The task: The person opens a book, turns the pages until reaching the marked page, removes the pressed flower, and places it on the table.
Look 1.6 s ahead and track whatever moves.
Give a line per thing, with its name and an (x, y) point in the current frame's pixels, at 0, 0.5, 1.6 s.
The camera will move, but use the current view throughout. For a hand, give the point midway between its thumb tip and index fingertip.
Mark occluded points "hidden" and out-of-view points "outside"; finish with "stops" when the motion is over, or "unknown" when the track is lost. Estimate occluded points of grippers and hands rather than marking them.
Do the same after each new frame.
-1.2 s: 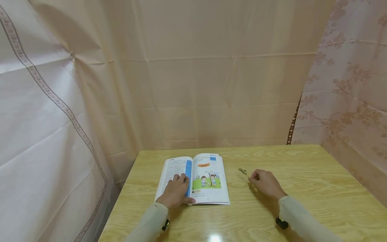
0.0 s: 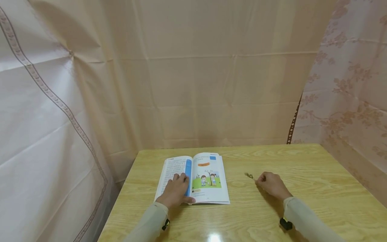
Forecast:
left hand: (192, 189) (192, 189) (173, 190)
right hand: (258, 183) (228, 186) (222, 198)

